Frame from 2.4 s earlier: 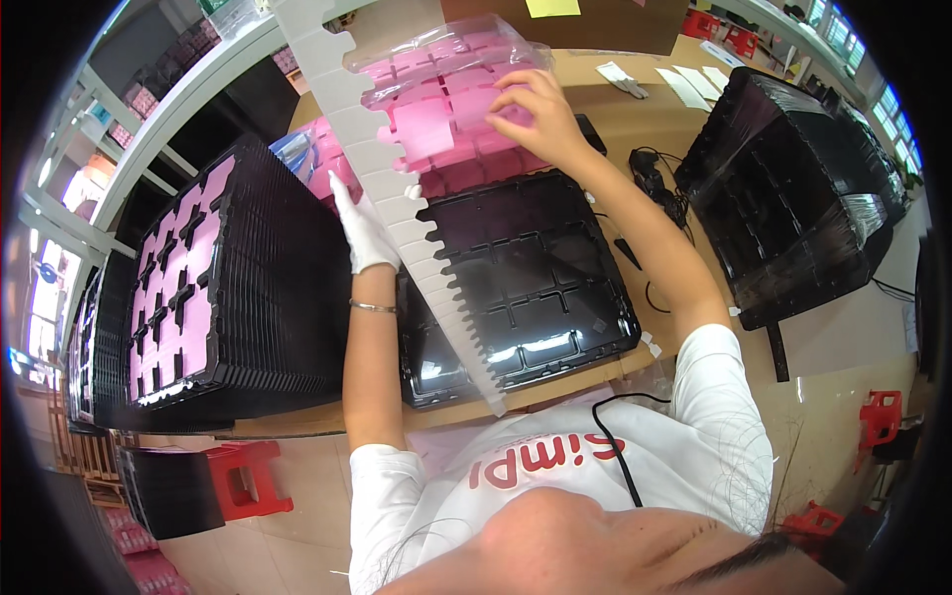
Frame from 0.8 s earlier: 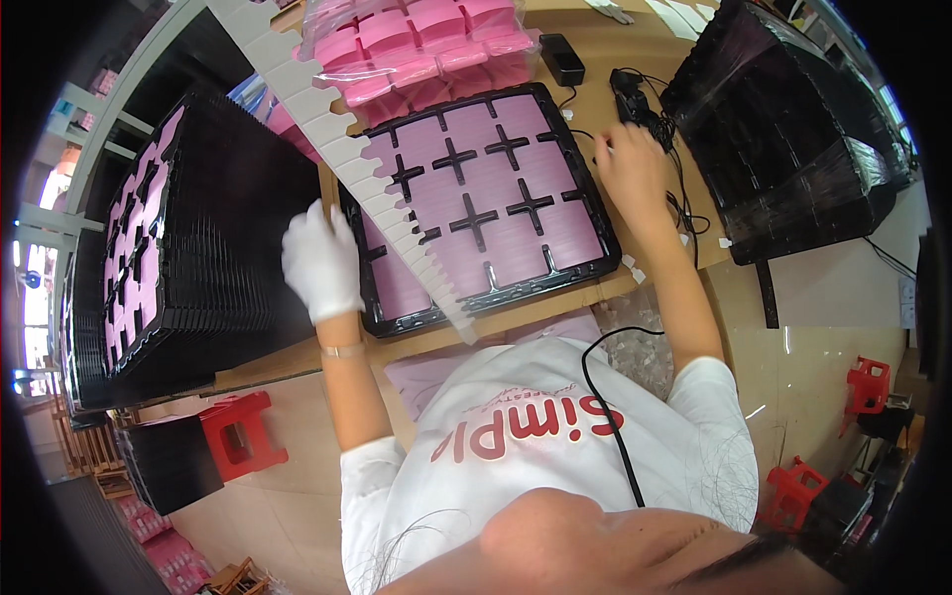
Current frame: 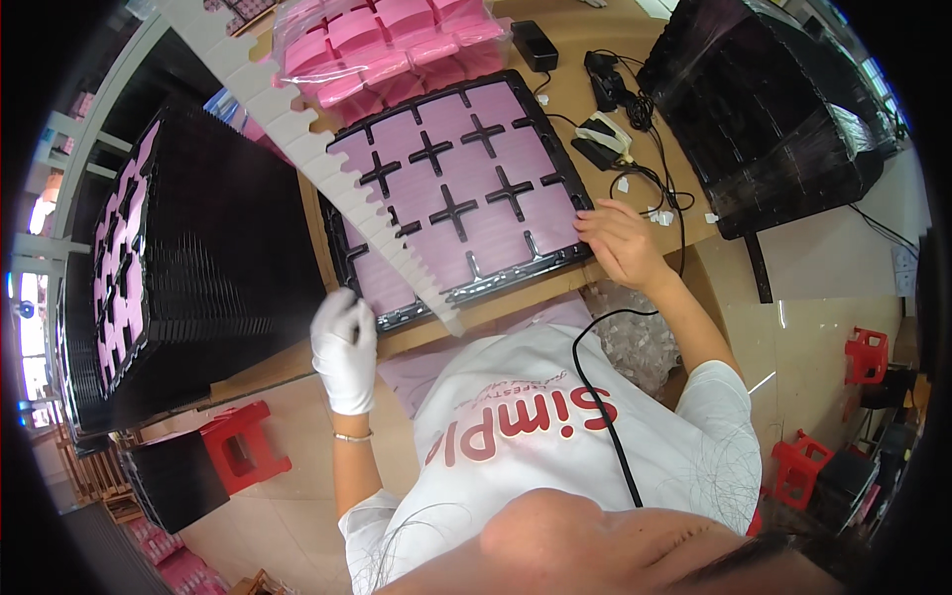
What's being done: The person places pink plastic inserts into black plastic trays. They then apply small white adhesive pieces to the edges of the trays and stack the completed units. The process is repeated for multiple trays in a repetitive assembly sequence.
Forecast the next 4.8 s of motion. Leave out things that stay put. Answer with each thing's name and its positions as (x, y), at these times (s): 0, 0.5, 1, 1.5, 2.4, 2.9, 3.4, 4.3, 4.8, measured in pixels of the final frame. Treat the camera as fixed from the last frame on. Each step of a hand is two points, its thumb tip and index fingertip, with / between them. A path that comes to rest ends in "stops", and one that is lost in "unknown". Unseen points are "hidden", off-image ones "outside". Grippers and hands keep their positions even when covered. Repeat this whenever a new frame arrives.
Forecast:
pink slotted insert sheet: (454, 183) (426, 167) (91, 248) (117, 264) stops
black plastic tray: (457, 196) (426, 181) (102, 249) (121, 268) stops
long white strip of adhesive tabs: (324, 167) (324, 167) (324, 167) (324, 167) (258, 205) (273, 190) (264, 205) (258, 237) (277, 225)
small white adhesive piece: hidden hidden hidden hidden (394, 318) (354, 156) (355, 174) (371, 290) (445, 205)
left hand: (363, 306)/(352, 291) (311, 275)/(294, 255) (60, 376)/(59, 373) (133, 289)/(126, 256) (336, 271)/(342, 274) (349, 280)/(349, 287) (336, 275)/(339, 282) (320, 310)/(328, 317) (344, 309)/(344, 311)
right hand: (583, 244)/(567, 224) (610, 219)/(583, 173) (594, 222)/(567, 184) (564, 219)/(541, 187) (412, 315)/(404, 315) (352, 155)/(356, 145) (359, 163)/(355, 165) (379, 281)/(381, 276) (447, 189)/(437, 193)

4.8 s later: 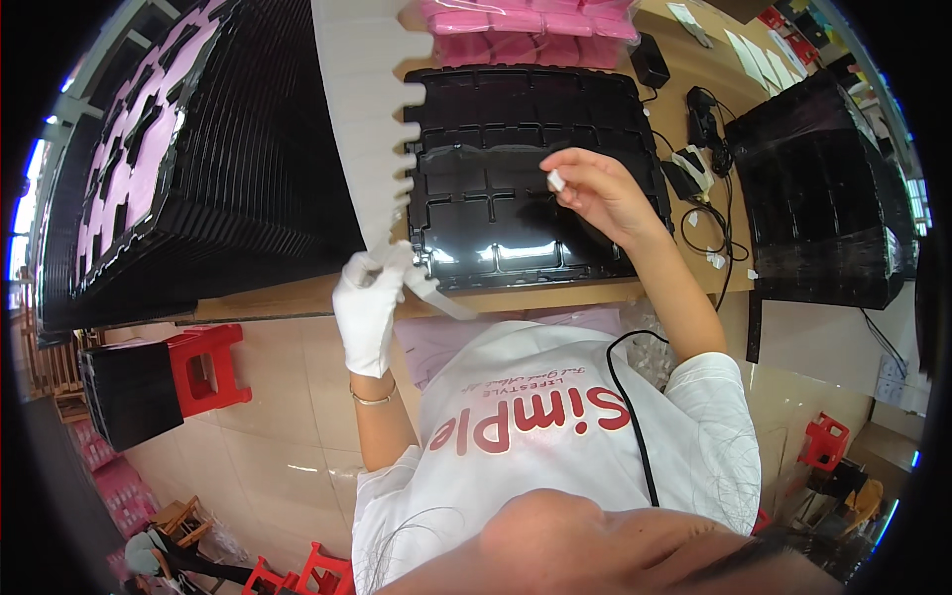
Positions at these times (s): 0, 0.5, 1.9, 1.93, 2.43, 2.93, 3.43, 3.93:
black plastic tray: (533, 174) (533, 174) (533, 174) (533, 174) (533, 174) (539, 179) (602, 114) (734, 193)
long white strip of adhesive tabs: (369, 134) (322, 100) (425, 131) (423, 131) (434, 84) stops
small white adhesive piece: (556, 180) (685, 192) hidden hidden hidden hidden hidden hidden
left hand: (406, 254)/(402, 255) (379, 238)/(389, 222) (477, 222)/(475, 221) (477, 222)/(474, 220) (390, 228)/(385, 210) (406, 237)/(393, 230) (411, 239)/(399, 214) (423, 230)/(403, 203)
right hand: (566, 165)/(550, 165) (691, 195)/(687, 187) (512, 296)/(516, 287) (512, 295)/(516, 284) (655, 211)/(643, 201) (673, 201)/(672, 200) (726, 227)/(734, 209) (807, 323)/(809, 312)

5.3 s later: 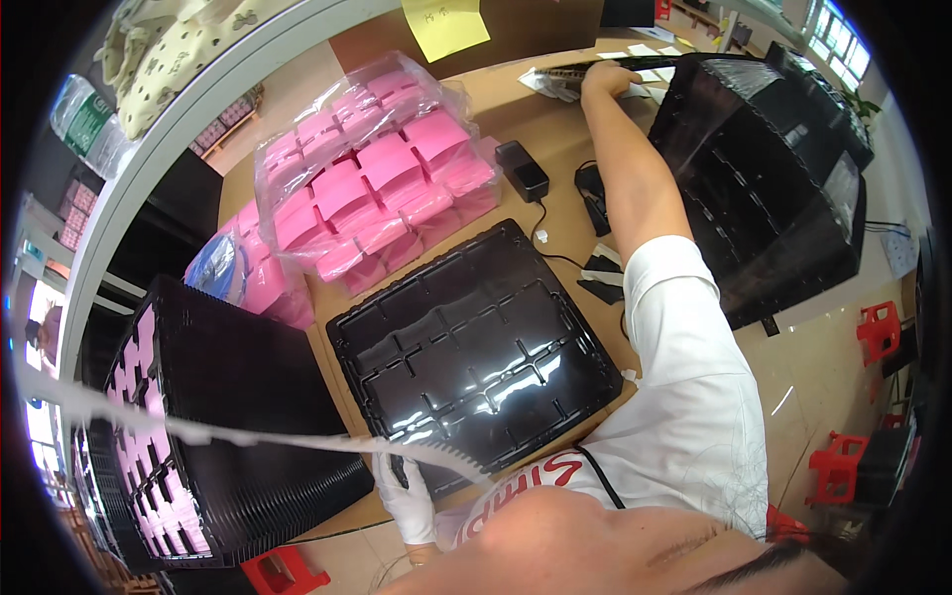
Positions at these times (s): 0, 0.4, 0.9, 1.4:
black plastic tray: (610, 68) (599, 78) (595, 93) (634, 147)
right hand: (614, 65)/(631, 77) (626, 91)/(642, 106) (609, 89)/(625, 92) (793, 361)/(799, 361)

